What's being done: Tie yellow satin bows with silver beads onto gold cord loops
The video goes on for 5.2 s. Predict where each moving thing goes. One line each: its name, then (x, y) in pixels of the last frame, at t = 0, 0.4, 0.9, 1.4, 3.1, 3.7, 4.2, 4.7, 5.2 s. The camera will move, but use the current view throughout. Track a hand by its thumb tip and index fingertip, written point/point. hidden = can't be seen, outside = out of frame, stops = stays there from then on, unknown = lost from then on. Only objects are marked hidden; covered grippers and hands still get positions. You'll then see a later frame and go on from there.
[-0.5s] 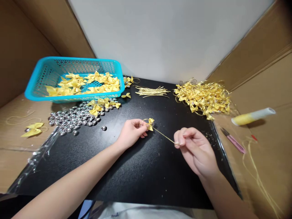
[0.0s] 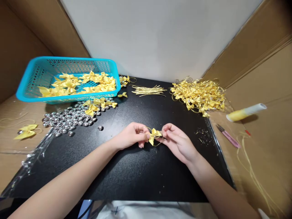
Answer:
yellow satin bow: (154, 136) (150, 127) (149, 128) (149, 128) (146, 130) (149, 133) (156, 133) stops
thin gold cord: (159, 141) (161, 137) (176, 129) (183, 125) (178, 129) (181, 134) (186, 129) (161, 126) (159, 130)
left hand: (152, 138)/(147, 139) (148, 129)/(145, 132) (145, 130)/(144, 132) (145, 129)/(144, 132) (146, 131)/(149, 132) (152, 132)/(153, 133) (160, 134)/(161, 121) (151, 110)/(157, 112) (157, 119)/(156, 129)
right hand: (166, 130)/(166, 131) (175, 128)/(173, 126) (219, 126)/(226, 121) (238, 121)/(253, 116) unknown

